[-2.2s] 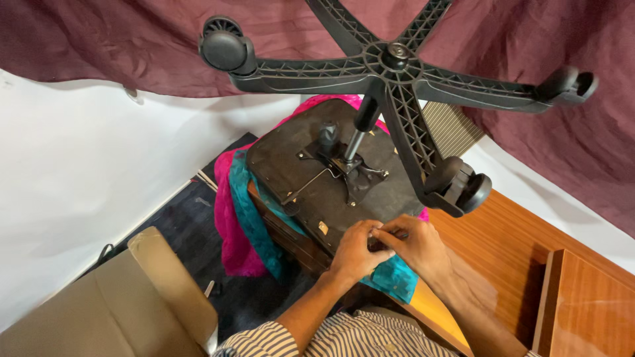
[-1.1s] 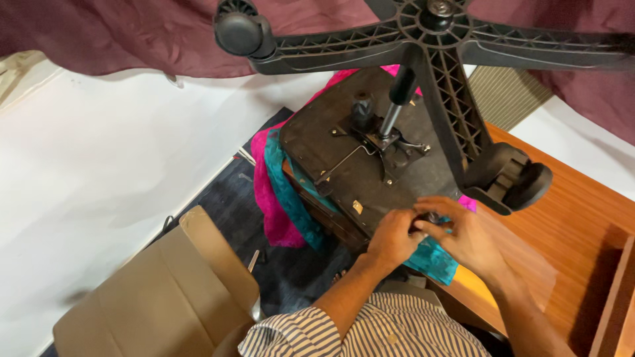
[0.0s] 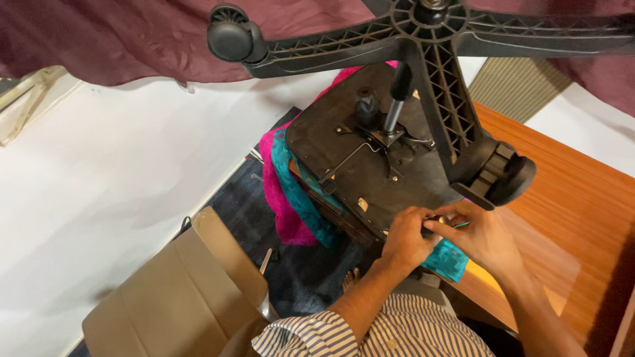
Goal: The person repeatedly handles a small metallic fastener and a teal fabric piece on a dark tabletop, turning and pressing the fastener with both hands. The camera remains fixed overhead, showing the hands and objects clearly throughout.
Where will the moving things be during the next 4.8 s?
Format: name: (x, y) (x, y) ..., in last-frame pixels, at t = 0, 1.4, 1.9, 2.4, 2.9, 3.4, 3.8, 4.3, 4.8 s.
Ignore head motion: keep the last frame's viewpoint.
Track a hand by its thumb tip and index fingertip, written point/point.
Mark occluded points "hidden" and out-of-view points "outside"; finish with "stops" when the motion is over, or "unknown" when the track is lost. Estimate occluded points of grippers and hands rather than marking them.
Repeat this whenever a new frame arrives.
left hand: (439, 232)/(434, 213) (443, 235)/(445, 220) (443, 244)/(443, 220) (439, 248)/(437, 228) (437, 241)/(436, 226) (435, 239)/(438, 220) (435, 241)/(438, 220) (433, 241)/(434, 214) (438, 239)/(436, 215)
right hand: (432, 225)/(445, 217) (436, 234)/(433, 215) (443, 236)/(438, 222) (445, 239)/(448, 229) (436, 236)/(442, 225) (433, 236)/(430, 218) (428, 232)/(425, 218) (433, 232)/(436, 220) (432, 236)/(440, 223)

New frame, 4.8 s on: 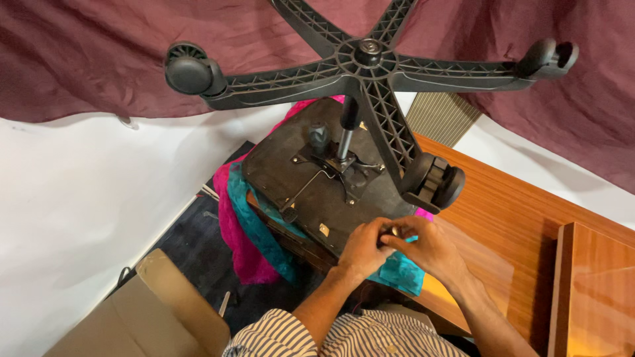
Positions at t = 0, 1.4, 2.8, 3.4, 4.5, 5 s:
dark red-handled screwdriver: (387, 235) (376, 238) (372, 245) (379, 241) (376, 242) (376, 245)
left hand: (393, 246)/(389, 224) (379, 247)/(381, 216) (381, 254)/(373, 236) (379, 252)/(374, 238) (378, 254)/(375, 240) (382, 260)/(375, 242)
right hand: (388, 242)/(393, 231) (381, 241)/(374, 225) (377, 240)/(387, 231) (377, 250)/(375, 227) (380, 246)/(373, 231) (381, 245)/(379, 239)

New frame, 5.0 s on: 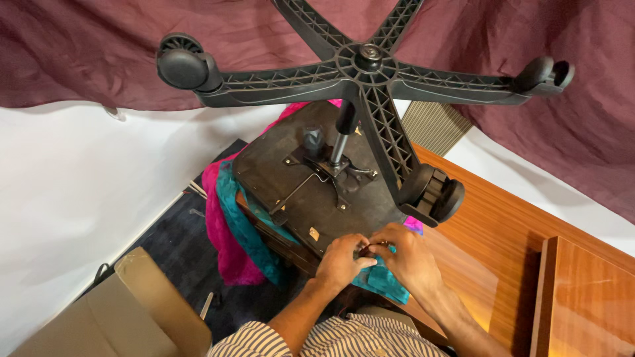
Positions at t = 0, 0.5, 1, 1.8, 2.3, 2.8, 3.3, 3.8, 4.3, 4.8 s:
left hand: (375, 263)/(369, 245) (374, 262)/(366, 242) (380, 257)/(372, 237) (378, 258)/(368, 234) (362, 269)/(360, 249) (351, 259)/(352, 254) (353, 262)/(352, 253) (349, 263)/(351, 255) stops
right hand: (376, 249)/(373, 243) (374, 246)/(374, 237) (370, 245)/(364, 232) (373, 243)/(370, 230) (376, 249)/(362, 232) (374, 245)/(366, 229) (369, 254)/(366, 230) (370, 246)/(377, 227) (368, 244)/(380, 238) (376, 244)/(375, 232)

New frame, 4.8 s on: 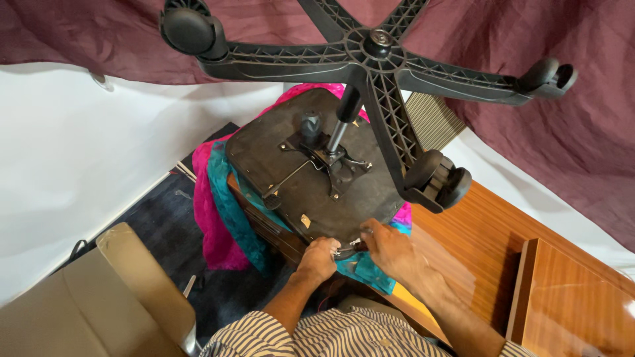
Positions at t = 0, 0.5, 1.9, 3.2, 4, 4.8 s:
dark red-handled screwdriver: (355, 245) (356, 245) (359, 247) (364, 239) (369, 240) (365, 236)
left hand: (330, 254)/(337, 246) (329, 254)/(336, 247) (332, 256)/(338, 247) (370, 250)/(366, 235) (371, 254)/(369, 235) (373, 248)/(365, 230)
right hand: (365, 237)/(364, 226) (373, 251)/(350, 232) (373, 254)/(354, 240) (365, 246)/(365, 225) (370, 243)/(369, 221) (365, 239)/(367, 226)

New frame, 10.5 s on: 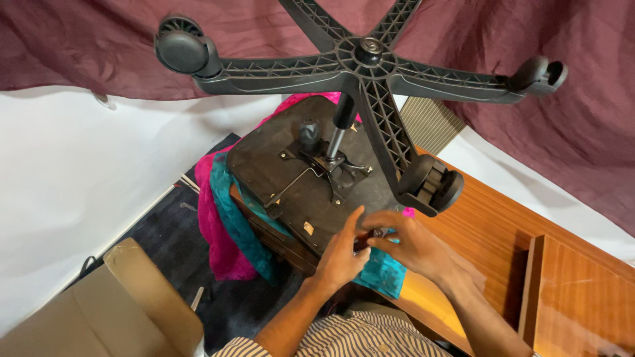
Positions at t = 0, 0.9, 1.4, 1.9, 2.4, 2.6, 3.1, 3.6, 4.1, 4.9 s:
left hand: (370, 250)/(361, 208) (373, 254)/(366, 217) (372, 251)/(365, 221) (369, 243)/(365, 216) (369, 244)/(365, 216) (370, 248)/(367, 218) (368, 249)/(365, 218) (369, 255)/(365, 224) (367, 246)/(366, 220) (368, 249)/(367, 226)
right hand: (366, 240)/(359, 224) (366, 244)/(364, 234) (370, 240)/(374, 236) (364, 241)/(358, 225) (366, 242)/(358, 226) (370, 241)/(370, 225) (365, 245)/(358, 231) (368, 244)/(371, 236) (365, 245)/(360, 230) (365, 241)/(371, 232)

